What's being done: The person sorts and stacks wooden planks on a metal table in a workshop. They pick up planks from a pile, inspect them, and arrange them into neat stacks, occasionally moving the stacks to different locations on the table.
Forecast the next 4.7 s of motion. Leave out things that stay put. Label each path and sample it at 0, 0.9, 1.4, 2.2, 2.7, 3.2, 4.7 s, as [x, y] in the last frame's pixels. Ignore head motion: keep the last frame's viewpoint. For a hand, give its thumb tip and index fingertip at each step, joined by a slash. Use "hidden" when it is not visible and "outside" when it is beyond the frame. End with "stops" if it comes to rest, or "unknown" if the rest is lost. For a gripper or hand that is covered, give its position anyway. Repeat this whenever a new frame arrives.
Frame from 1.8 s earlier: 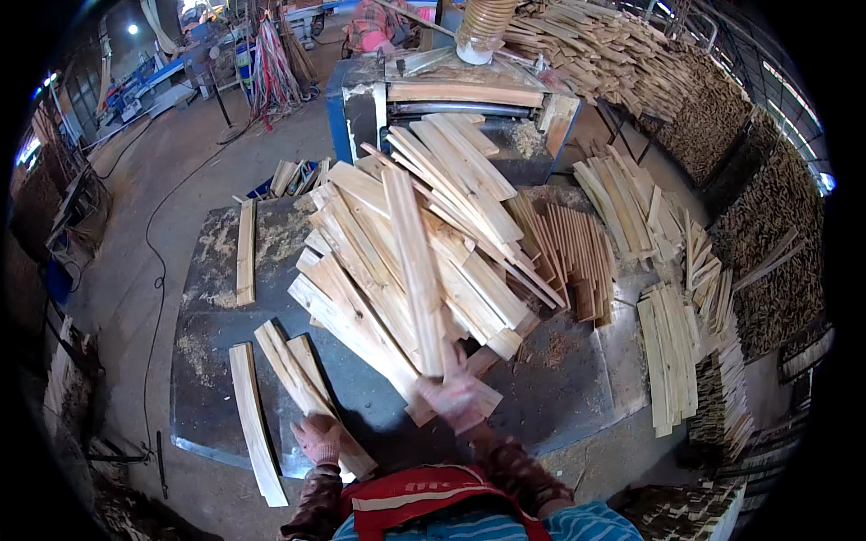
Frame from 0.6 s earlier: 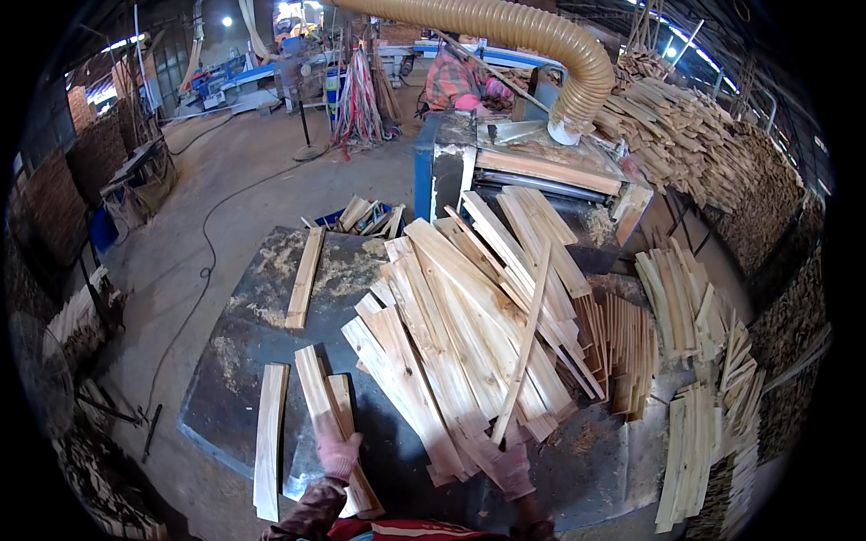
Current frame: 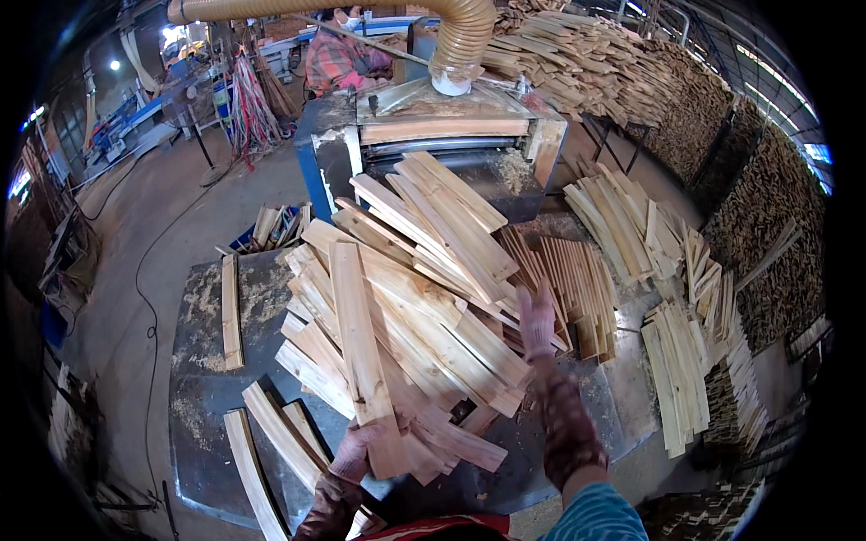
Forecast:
pale wooden plank: [363, 354] [279, 434] [226, 471] stops
pale wooden plank: hidden [377, 336] [377, 336] [294, 435] [303, 428] [259, 470] [243, 455]
tan wooden plank: hidden [464, 293] [465, 287] [466, 345] [360, 367] [368, 365] [258, 438]
knotty wooden plank: hidden [404, 278] [404, 278] [404, 278] [404, 278] [404, 278] [385, 275]
left hand: [383, 426]/[395, 407] [318, 463]/[322, 453] [344, 425]/[309, 395] [275, 427]/[316, 417] [295, 429]/[309, 429] [275, 493]/[271, 499] [275, 458]/[276, 451]
right hand: [519, 290]/[541, 278] [477, 365]/[484, 363] [443, 366]/[478, 332] [467, 434]/[478, 400] [416, 436]/[438, 390] [422, 440]/[441, 391] [387, 369]/[413, 324]

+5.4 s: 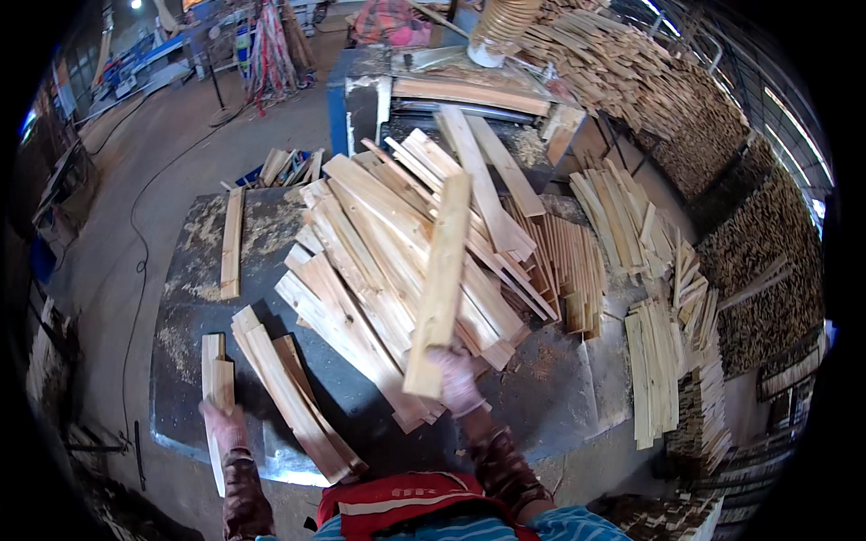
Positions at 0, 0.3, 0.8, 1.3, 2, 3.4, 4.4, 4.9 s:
knotty wooden plank: [438, 284] [321, 298] [216, 390] [216, 396] [236, 406] hidden hidden hidden
whitish wooden plank: [484, 183] [484, 183] [478, 209] [470, 211] [465, 222] [232, 426] stops
pale wooden plank: [506, 165] [506, 165] [499, 172] [494, 200] [498, 225] [278, 375] hidden hidden
left hand: [237, 406]/[212, 393] [345, 348]/[346, 329] [246, 395]/[237, 395] [218, 392]/[194, 389] [465, 271]/[445, 258] [228, 434]/[227, 433] [292, 405]/[285, 407] [294, 420]/[303, 424]
right hand: [434, 350]/[424, 345] [369, 370]/[373, 339] [504, 245]/[515, 244] [493, 290]/[518, 268] [484, 307]/[497, 303] [335, 448]/[339, 411] [328, 433]/[332, 393] [325, 442]/[342, 407]

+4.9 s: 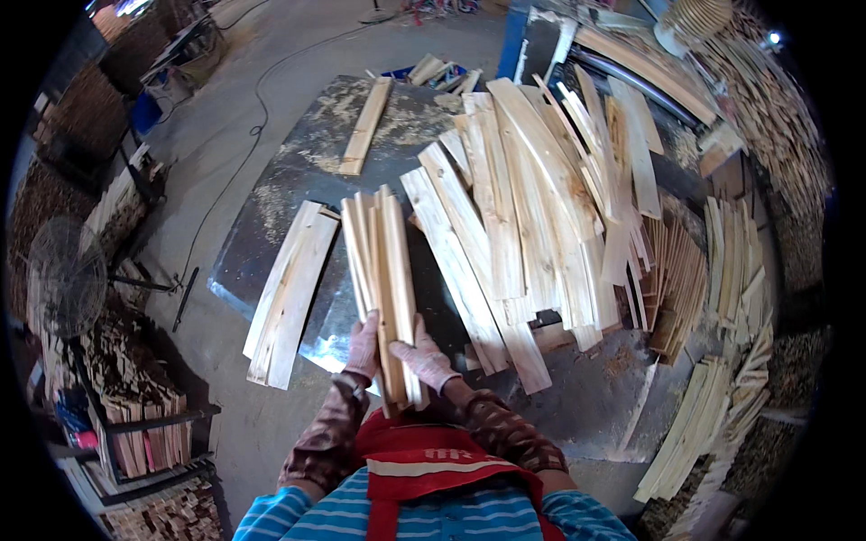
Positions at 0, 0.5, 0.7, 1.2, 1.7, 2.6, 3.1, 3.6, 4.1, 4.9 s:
stack of wooden planks: [383, 298] [396, 315] [406, 301] stops
whitish wooden plank: [449, 268] [449, 268] [451, 247] [357, 265] [312, 280] [290, 275] [290, 275] [290, 275] [290, 275] hidden
long wooden plank: [480, 264] [480, 264] [476, 257] [472, 282] [457, 286] [321, 285] [302, 259] [300, 278] stops
bark-edged wooden plank: hidden hidden hidden hidden hidden [503, 223] [523, 239] [496, 268] [483, 270] [646, 313]
pale wooden plank: hidden hidden hidden hidden [481, 208] [481, 208] [481, 208] [482, 210] [457, 250] [732, 363]
left hand: [373, 310]/[378, 318] [407, 314]/[379, 287] [472, 299]/[464, 293] [347, 276]/[354, 274] [325, 291]/[299, 276] [310, 329]/[303, 333] [287, 292]/[267, 298] [463, 259]/[458, 257] [427, 285]/[437, 279] [564, 404]/[575, 380]
right hand: [392, 345]/[424, 319] [440, 364]/[464, 335] [506, 358]/[531, 333] [494, 372]/[466, 367] [477, 349]/[456, 339] [503, 299]/[491, 288] [514, 331]/[518, 317] [487, 361]/[520, 347] [487, 347]/[484, 342] [574, 358]/[613, 342]

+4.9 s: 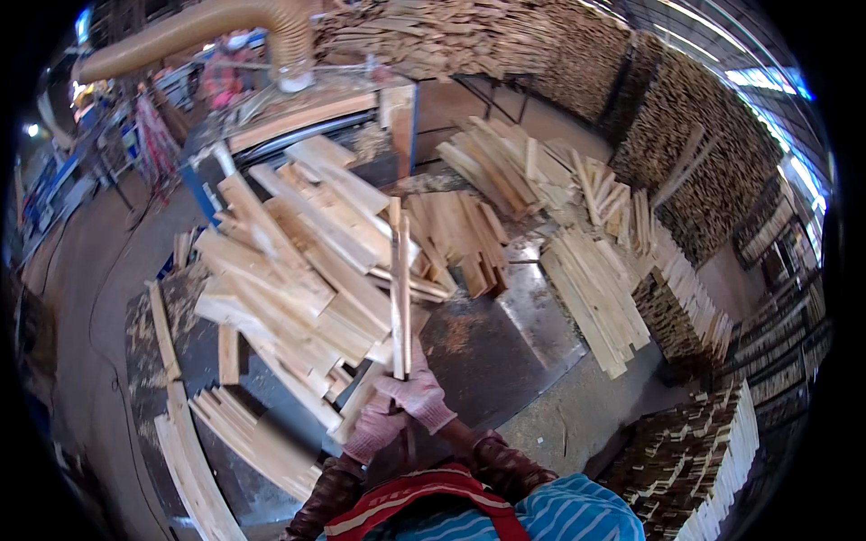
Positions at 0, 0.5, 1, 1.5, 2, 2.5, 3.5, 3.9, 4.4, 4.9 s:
bark-edged wooden plank: [406, 295] [576, 303] hidden hidden hidden hidden hidden hidden hidden hidden
pale wooden plank: [396, 287] [570, 299] hidden hidden hidden hidden hidden hidden hidden hidden
yellowish wooden plank: [271, 233] [271, 233] [259, 234] [260, 297] [207, 424] [233, 469] [215, 431] [251, 460] hidden hidden
brown wooden plank: hidden [330, 266] [330, 266] [354, 306] [220, 333] [173, 338] stops
long wooden plank: hidden hidden hidden hidden hidden [263, 282] [296, 283] [285, 292] [520, 261] [558, 335]
pale wooden plank: hidden hidden hidden hidden hidden hidden [253, 308] [253, 308] [258, 302] [277, 294]
left hand: [414, 410]/[405, 388] [420, 349]/[419, 333] [306, 286]/[270, 276] [272, 340]/[284, 338] [245, 451]/[250, 442] [261, 501]/[276, 503] [255, 460]/[248, 450] [283, 486]/[283, 486] [306, 369]/[289, 369] [285, 349]/[291, 344]
right hand: [383, 377]/[404, 337] [578, 336]/[580, 328] [413, 307]/[406, 291] [425, 382]/[420, 337] [245, 389]/[240, 366] [271, 327]/[276, 286] [346, 356]/[337, 321] [354, 335]/[341, 323] [531, 345]/[535, 339] [583, 344]/[589, 342]

